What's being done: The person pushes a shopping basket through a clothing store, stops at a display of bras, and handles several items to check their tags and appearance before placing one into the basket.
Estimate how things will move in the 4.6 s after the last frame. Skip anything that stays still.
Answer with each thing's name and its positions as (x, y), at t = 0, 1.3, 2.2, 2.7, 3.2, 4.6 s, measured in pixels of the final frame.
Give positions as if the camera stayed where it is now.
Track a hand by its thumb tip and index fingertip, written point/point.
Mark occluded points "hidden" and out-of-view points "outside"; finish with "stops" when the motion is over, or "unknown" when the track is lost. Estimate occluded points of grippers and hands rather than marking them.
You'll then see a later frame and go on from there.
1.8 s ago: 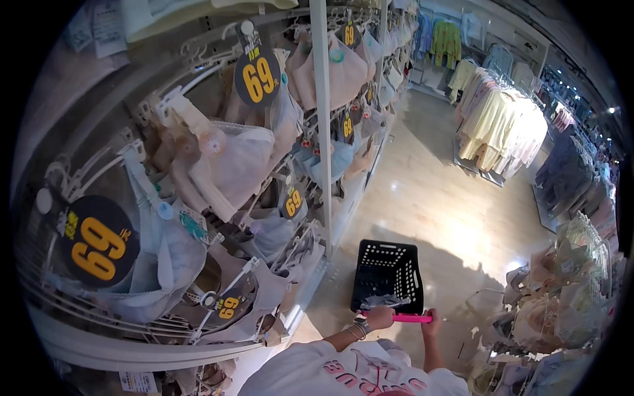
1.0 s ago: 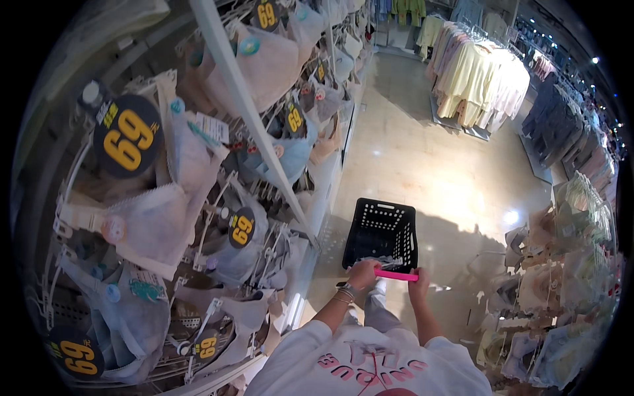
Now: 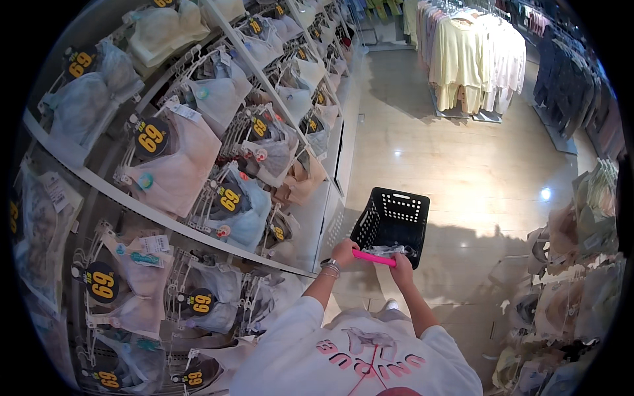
black shopping basket with pink handle: (390, 227) (377, 170) (382, 144) (388, 126) (390, 118) (378, 98)
left hand: (357, 254)/(357, 252) (381, 199)/(383, 200) (379, 173)/(382, 171) (376, 158)/(379, 156) (376, 150)/(378, 147) (378, 114)/(379, 112)
right hand: (391, 262)/(394, 259) (417, 194)/(418, 192) (415, 171)/(414, 169) (410, 150)/(410, 147) (406, 142)/(406, 138) (407, 115)/(404, 113)

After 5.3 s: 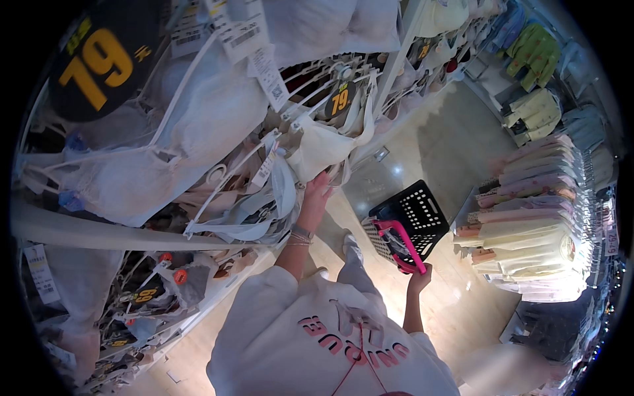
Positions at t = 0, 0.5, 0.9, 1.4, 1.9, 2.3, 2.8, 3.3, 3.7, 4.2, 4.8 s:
black shopping basket with pink handle: (407, 224) (429, 220) (432, 220) (431, 211) (416, 209) (409, 217) (421, 212) stops
cream white seamless bra: (327, 144) (338, 148) (345, 151) (352, 142) (341, 148) (335, 160) (352, 157) (369, 146) (365, 147) (351, 153) (400, 174)
left hand: (323, 179)/(321, 173) (317, 180)/(323, 175) (313, 196)/(319, 186) (330, 182)/(327, 175) (321, 183)/(317, 174) (344, 188)/(336, 175) (334, 175)/(337, 163) (332, 172)/(330, 161) (327, 173)/(322, 163) (329, 185)/(327, 175) (174, 224)/(167, 205)
right hand: (420, 267)/(421, 266) (417, 232)/(419, 236) (417, 205)/(417, 209) (412, 205)/(414, 209) (403, 231)/(405, 232) (407, 241)/(408, 236) (390, 153)/(369, 149) (380, 150)/(370, 141) (381, 148)/(375, 137) (378, 155)/(370, 149) (370, 131)/(354, 120)

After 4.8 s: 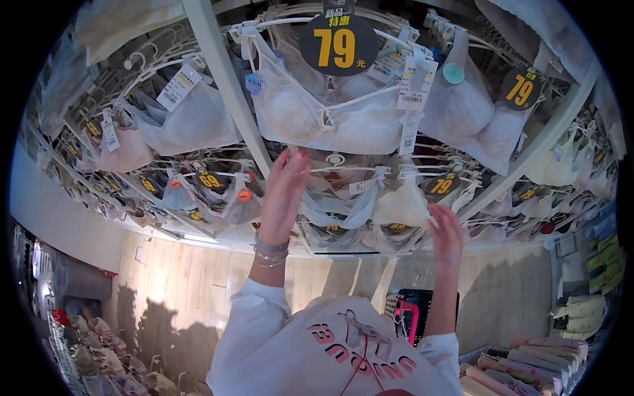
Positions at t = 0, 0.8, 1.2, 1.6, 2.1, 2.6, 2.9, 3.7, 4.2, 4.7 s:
pale blue bra with white trim: (329, 119) (339, 140) (344, 137) (349, 135) (339, 138) (330, 119) stops
left hand: (288, 160)/(291, 148) (274, 149)/(289, 128) (271, 146)/(283, 126) (280, 141)/(295, 124) (303, 184)/(322, 171) (381, 335)/(395, 349) (349, 394)/outside outside outside (332, 395)/outside
right hand: (446, 218)/(441, 203) (408, 169)/(395, 153) (427, 162)/(416, 145) (421, 153)/(409, 139) (404, 173)/(394, 165) (411, 205)/(401, 201) (422, 215)/(413, 212) (416, 223)/(407, 219) (409, 229)/(401, 226) (406, 237)/(397, 234)

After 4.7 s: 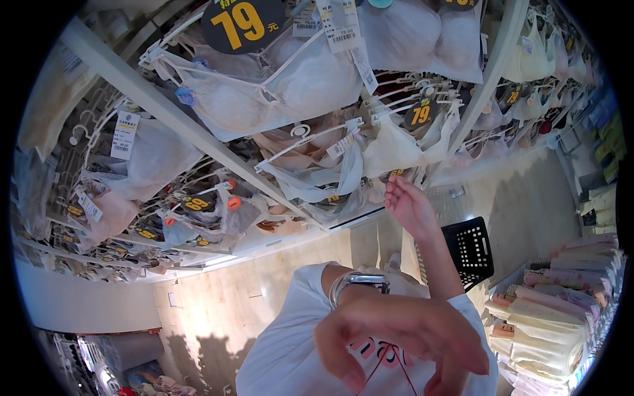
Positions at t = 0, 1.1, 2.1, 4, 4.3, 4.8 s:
lavender seamless bra with teal sticker: (426, 42) (426, 42) (451, 41) (416, 46) (405, 35) (405, 35)
left hand: (352, 389)/(464, 385) (398, 355)/(495, 310) (402, 59)/(416, 51) (347, 88)/(352, 84) (389, 124)/(393, 120) (446, 259)/(450, 256)
right hand: (403, 180)/(393, 181) (407, 168)/(399, 167) (471, 68)/(455, 54) (469, 78)/(465, 70) (473, 118)/(462, 106) (444, 273)/(451, 271)

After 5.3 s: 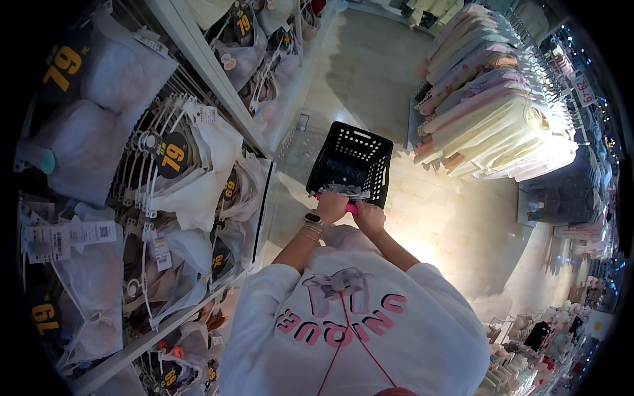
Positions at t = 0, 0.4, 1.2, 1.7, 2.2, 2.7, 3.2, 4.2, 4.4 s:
black shopping basket with pink handle: (352, 166) (346, 181) (330, 199) (327, 207) (324, 213) (324, 213) (333, 215) (377, 251) (379, 262)
left hand: (345, 207)/(342, 206) (340, 221)/(337, 221) (348, 234)/(345, 234) (348, 238)/(347, 235) (346, 234)/(346, 232) (343, 236)/(343, 232) (344, 235)/(345, 228) (368, 266)/(360, 250) (377, 269)/(368, 254)
right hand: (354, 210)/(360, 209) (349, 229)/(353, 225) (356, 238)/(361, 234) (358, 238)/(362, 235) (357, 236)/(362, 232) (355, 240)/(359, 236) (355, 241)/(358, 235) (379, 255)/(368, 247) (388, 255)/(375, 250)

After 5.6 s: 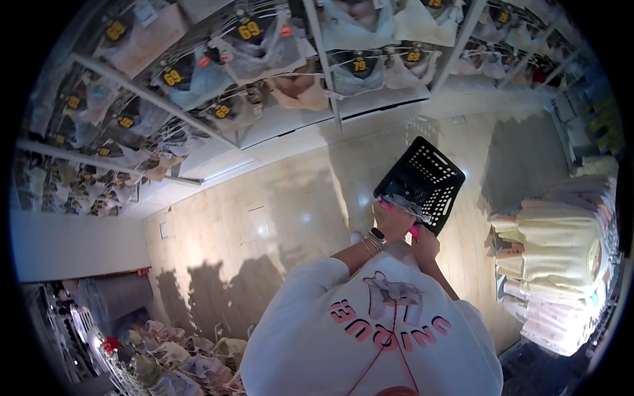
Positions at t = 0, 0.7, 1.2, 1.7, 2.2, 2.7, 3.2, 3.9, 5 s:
black shopping basket with pink handle: (420, 186) (400, 195) (363, 198) (332, 205) (334, 195) (328, 185) (303, 183) (260, 198) (233, 197)
left hand: (410, 225)/(413, 217) (388, 254)/(386, 251) (381, 261)/(375, 257) (380, 251)/(373, 245) (386, 233)/(377, 228) (390, 219)/(378, 217) (363, 204)/(357, 206) (315, 201)/(314, 209) (274, 176)/(275, 183)
right hand: (415, 236)/(417, 223) (389, 259)/(395, 255) (386, 261)/(387, 255) (378, 250)/(377, 242) (393, 227)/(391, 220) (384, 219)/(381, 210) (359, 199)/(355, 193) (307, 197)/(301, 193) (272, 176)/(263, 176)

